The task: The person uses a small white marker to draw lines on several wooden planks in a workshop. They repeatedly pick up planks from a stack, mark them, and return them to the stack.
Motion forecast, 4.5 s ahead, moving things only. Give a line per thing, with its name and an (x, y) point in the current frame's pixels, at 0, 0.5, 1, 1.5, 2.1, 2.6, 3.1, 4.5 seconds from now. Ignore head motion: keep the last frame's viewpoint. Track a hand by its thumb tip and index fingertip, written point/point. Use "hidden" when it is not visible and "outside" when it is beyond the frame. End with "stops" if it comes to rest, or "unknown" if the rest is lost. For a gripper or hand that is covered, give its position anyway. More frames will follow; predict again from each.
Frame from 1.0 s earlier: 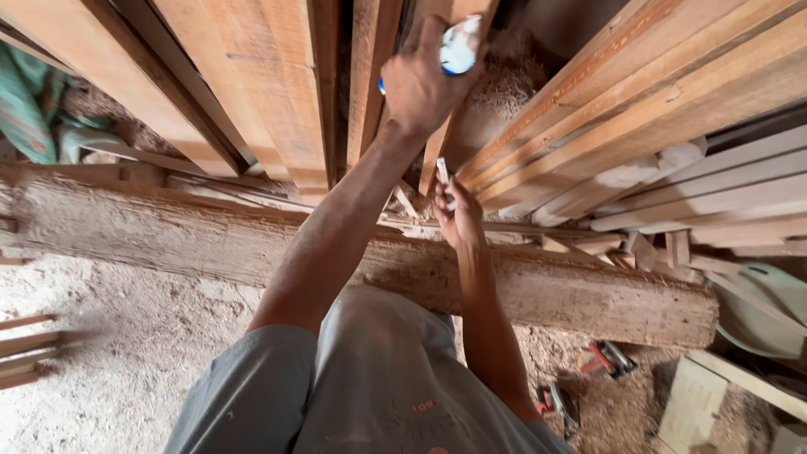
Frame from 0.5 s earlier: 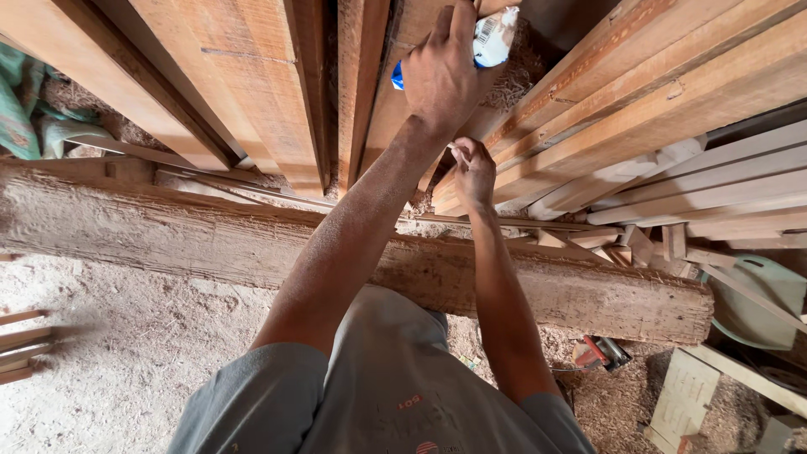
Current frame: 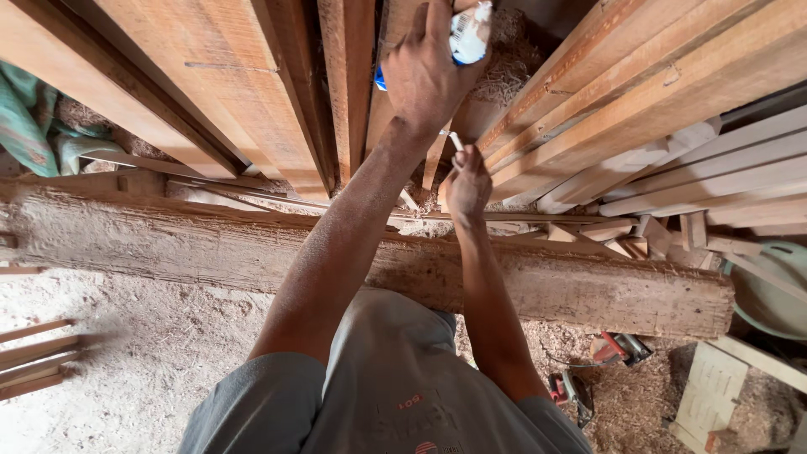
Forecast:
white and blue glue bottle: (464, 40) (462, 37) (455, 36) (460, 35) (456, 33) (425, 36) outside (526, 262)
small white marker stick: (456, 144) (448, 137) (441, 134) (445, 138) (427, 165) (460, 208) (513, 238) (604, 280)
reddish wooden plank: (439, 141) (442, 125) (442, 113) (444, 111) (444, 103) (437, 88) (439, 77) (439, 77)
left hand: (492, 32)/outside (488, 34)/outside (481, 25)/outside (483, 32)/(440, 3) (483, 26)/(440, 13) (463, 19)/outside (460, 27)/outside (546, 281)/(535, 263)
right hand: (454, 148)/(461, 130) (451, 131)/(455, 124) (445, 134)/(444, 127) (448, 141)/(452, 135) (446, 140)/(443, 145) (455, 212)/(471, 198) (510, 238)/(517, 235) (626, 281)/(593, 285)

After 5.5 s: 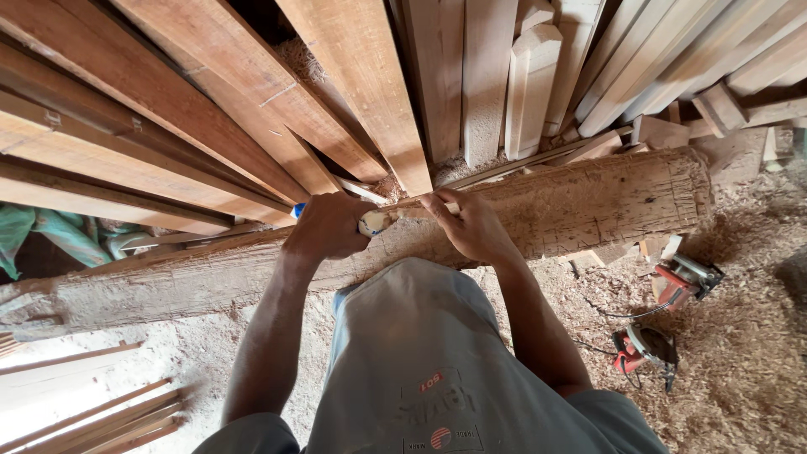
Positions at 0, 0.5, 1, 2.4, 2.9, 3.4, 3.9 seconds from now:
white and blue glue bottle: (363, 222) (353, 200) outside outside (295, 89) (292, 186) (265, 191)
small white marker stick: (429, 206) (437, 203) (468, 122) (397, 101) (414, 127) (334, 181) (310, 192)
wide light wooden plank: (359, 76) (359, 76) outside (311, 44) (309, 23) stops
left hand: (365, 235)/(371, 220) (355, 215)/(356, 198) outside outside (340, 91)/(320, 84) (290, 191)/(302, 167) (250, 200)/(276, 176)
right hand: (430, 203)/(425, 200) (444, 194)/(434, 211) (487, 120)/(465, 122) (385, 92)/(375, 60) (428, 134)/(407, 115) (350, 175)/(337, 165) (315, 185)/(310, 179)

